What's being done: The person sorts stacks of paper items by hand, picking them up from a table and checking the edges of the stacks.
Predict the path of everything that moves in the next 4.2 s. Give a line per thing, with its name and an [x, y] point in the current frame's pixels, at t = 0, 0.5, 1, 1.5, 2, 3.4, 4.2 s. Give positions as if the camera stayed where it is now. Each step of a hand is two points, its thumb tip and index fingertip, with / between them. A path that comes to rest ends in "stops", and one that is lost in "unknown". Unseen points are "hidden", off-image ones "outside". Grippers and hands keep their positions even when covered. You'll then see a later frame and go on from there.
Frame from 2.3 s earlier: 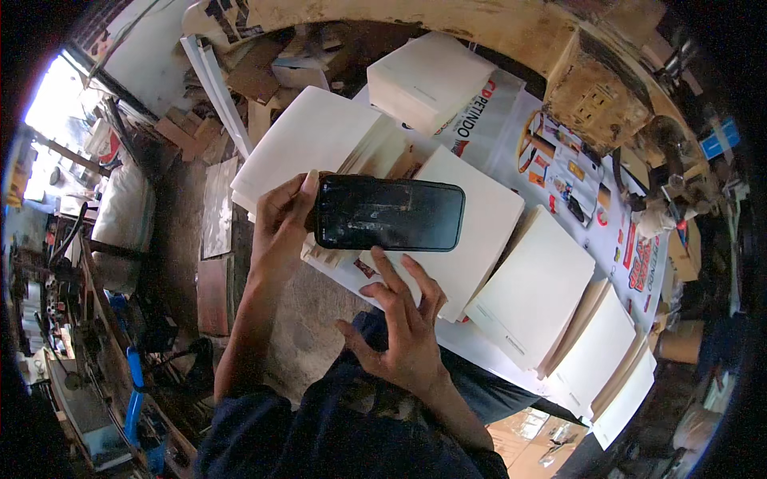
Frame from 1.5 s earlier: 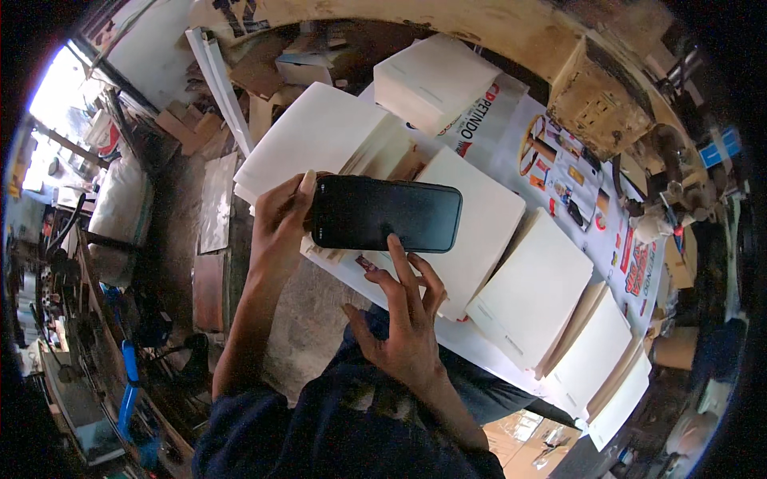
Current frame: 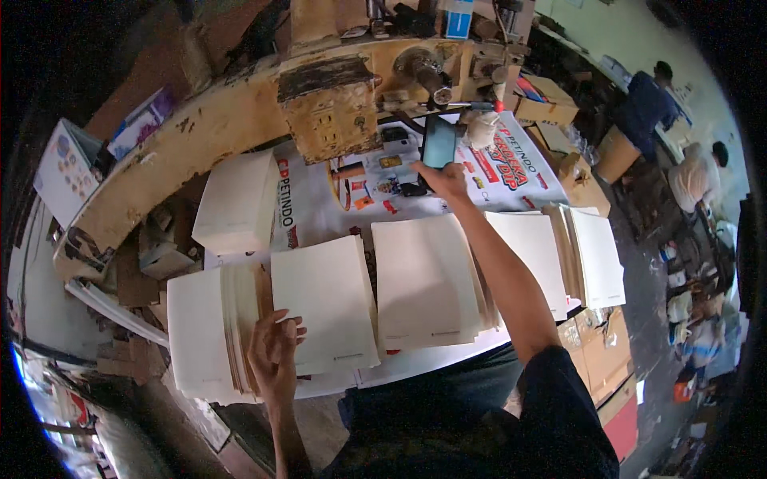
black smartphone: [439, 143] [387, 152] [392, 162] stops
thin set of cream paper sheets: hidden hidden hidden [550, 247] [562, 261] [480, 266] [401, 302]
left hand: [268, 342]/[263, 329] [261, 356]/[255, 344] [330, 330]/[327, 319] [510, 313]/[503, 296] [504, 307]/[498, 283] [387, 330]/[375, 337] [329, 382]/[314, 352]
right hand: [373, 183]/[387, 182] [365, 172]/[410, 163] [438, 186]/[448, 180] [570, 258]/[575, 254] [586, 262]/[584, 262] [515, 263]/[518, 254] [451, 284]/[445, 281]

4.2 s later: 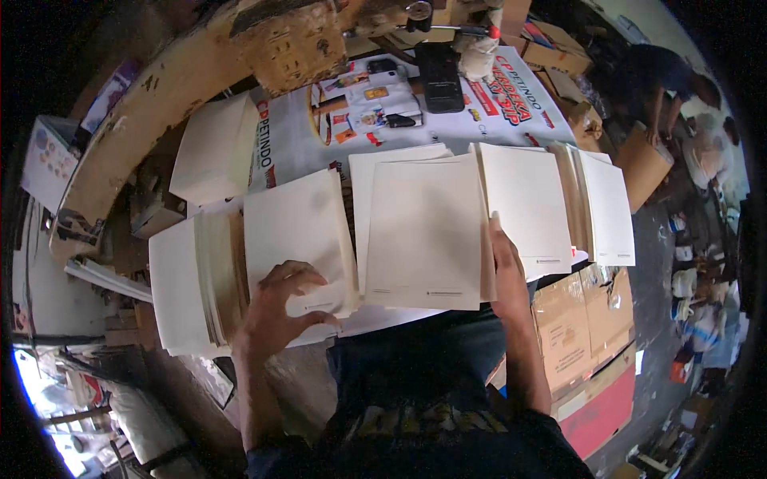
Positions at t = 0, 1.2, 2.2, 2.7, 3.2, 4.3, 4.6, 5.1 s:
thin set of cream paper sheets: [428, 234] [314, 226] hidden hidden hidden hidden hidden hidden
thin set of cream paper sheets: hidden hidden [627, 232] [528, 211] [508, 204] [304, 239] [275, 260] hidden
left hand: [331, 314]/[319, 278] [278, 261]/[235, 229] [549, 263]/[537, 248] [460, 283]/[448, 249] [329, 298]/[323, 269] [243, 271]/[240, 261] [229, 280]/[222, 277] [163, 305]/[156, 300]
right hand: [488, 225]/[481, 219] [395, 251]/[393, 214] [646, 260]/[643, 250] [577, 215]/[575, 205] [541, 222]/[544, 204] [347, 255]/[353, 213] [321, 290]/[310, 243] [442, 286]/[434, 262]

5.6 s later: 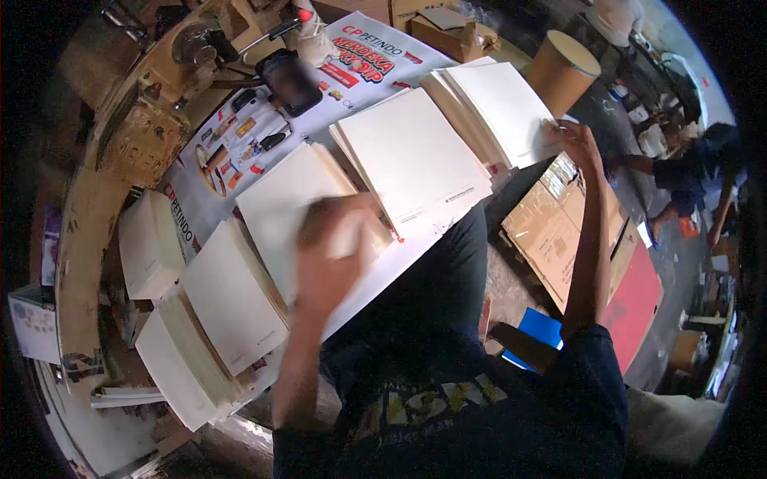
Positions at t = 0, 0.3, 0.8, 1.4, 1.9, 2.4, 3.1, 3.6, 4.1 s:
thin set of cream paper sheets: [506, 111] [511, 112] [517, 122] [414, 160] [340, 181] [300, 222] [212, 329] hidden hidden
thin set of cream paper sheets: hidden hidden hidden hidden hidden hidden hidden [504, 113] [508, 131]
left hand: [357, 218]/[356, 202] [470, 201]/[451, 180] [455, 185]/[446, 176] [339, 261]/[323, 251] [286, 354]/[251, 319] [187, 366]/[177, 355] [197, 346]/[169, 335] [399, 170]/[391, 161] [422, 178]/[409, 173]
right hand: [547, 122]/[554, 118] [558, 119]/[564, 114] [566, 130]/[560, 124] [484, 131]/[466, 135] [390, 184]/[389, 152] [342, 217]/[343, 196] [264, 311]/[252, 279] [545, 151]/[538, 140] [542, 136]/[541, 124]

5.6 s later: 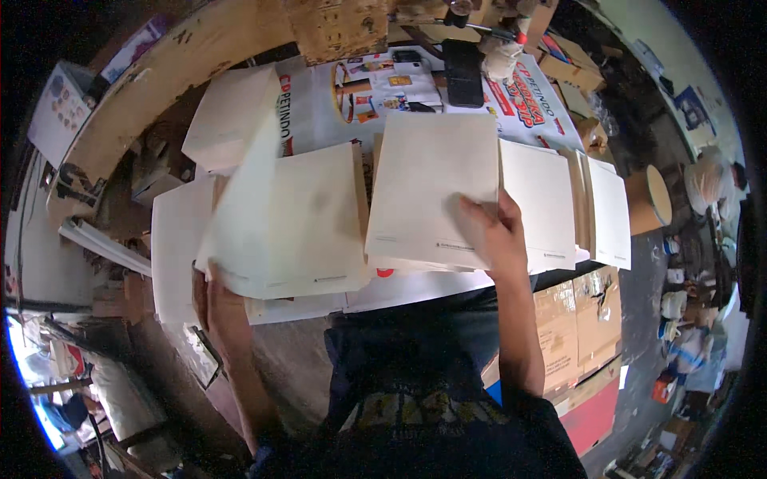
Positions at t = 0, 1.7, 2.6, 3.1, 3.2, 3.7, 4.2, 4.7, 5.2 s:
thick squared block of folded paper: [228, 120] [228, 120] [228, 120] [228, 120] [228, 120] [228, 120] [228, 120] [224, 123] [261, 124]
tall uneven stack of folded paper: [182, 245] [182, 245] [182, 245] [182, 245] [182, 245] [204, 256] [203, 253] [202, 244] [202, 244]
stack of cream paper sheets: [306, 222] [306, 222] [313, 166] [306, 123] [295, 117] [303, 117] stops
stack of cream paper sheets: [429, 206] [429, 206] [423, 165] [404, 114] [391, 105] [398, 95] stops
left hand: [230, 265]/[226, 255] [283, 284]/[302, 273] [321, 218]/[312, 211] [316, 155]/[307, 158] [309, 154]/[305, 149] [180, 260]/[164, 262] [186, 254]/[169, 248] [202, 133]/[190, 132] [265, 127]/[241, 142]
right hand: [465, 198]/[465, 182] [336, 329]/[329, 290] [416, 266]/[418, 229] [393, 198]/[399, 164] [380, 188]/[385, 152] [392, 187]/[400, 155] [395, 186]/[402, 153] [392, 188]/[402, 156] [446, 182]/[444, 172]

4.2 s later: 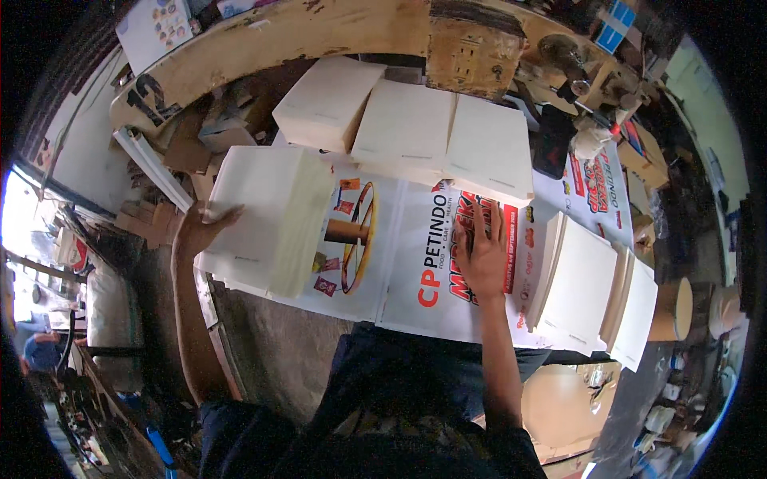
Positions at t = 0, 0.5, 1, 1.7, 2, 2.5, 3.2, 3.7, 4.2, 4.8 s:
thick squared block of folded paper: [327, 103] [322, 99] [352, 113] [321, 96] [313, 98] [308, 95] [430, 214] [448, 267] [460, 255] [437, 269]
left hand: [239, 210]/[222, 197] [295, 102]/[281, 96] [352, 120]/[323, 125] [294, 138]/[309, 100] [291, 119]/[297, 84] [275, 126]/[296, 75] [365, 299]/[353, 261] [348, 257]/[384, 258] [393, 279]/[413, 243] [430, 285]/[474, 217]
right hand: [462, 226]/[479, 198] [458, 227]/[478, 201] [510, 240]/[510, 229] [582, 202]/[588, 193] [528, 176]/[529, 160] [350, 68]/[330, 83] [443, 320]/[468, 245] [477, 315]/[483, 269] [466, 318]/[524, 252] [484, 309]/[523, 246]

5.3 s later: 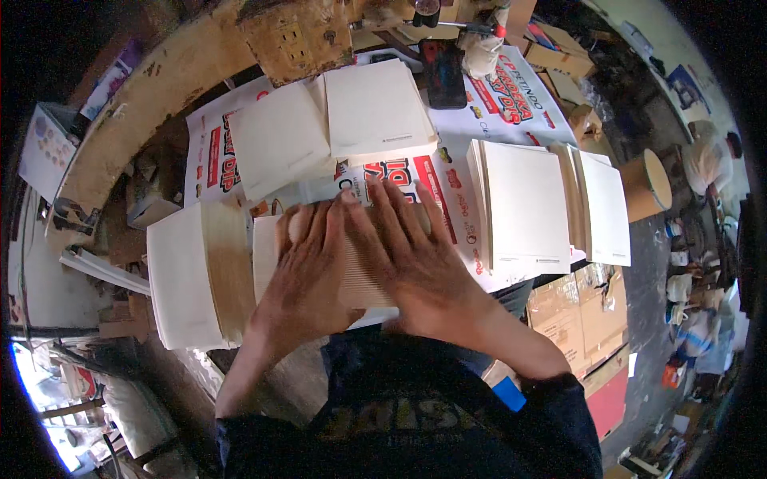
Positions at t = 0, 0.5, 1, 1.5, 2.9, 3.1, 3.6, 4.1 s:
thick squared block of folded paper: [342, 257] [338, 263] [353, 234] [338, 250] [348, 287] [370, 269] [381, 281] [375, 286]
left hand: [347, 283]/[346, 192] [302, 293]/[260, 247] [351, 299]/[364, 174] [306, 309]/[286, 262] [295, 281]/[255, 193] [326, 280]/[278, 186] [367, 298]/[403, 234] [365, 297]/[396, 245]
right hand: [382, 302]/[374, 179] [391, 281]/[371, 213] [388, 295]/[409, 207] [371, 311]/[433, 214] [398, 336]/[424, 222] [379, 319]/[407, 229] [462, 122]/[466, 105] [490, 100]/[499, 88]

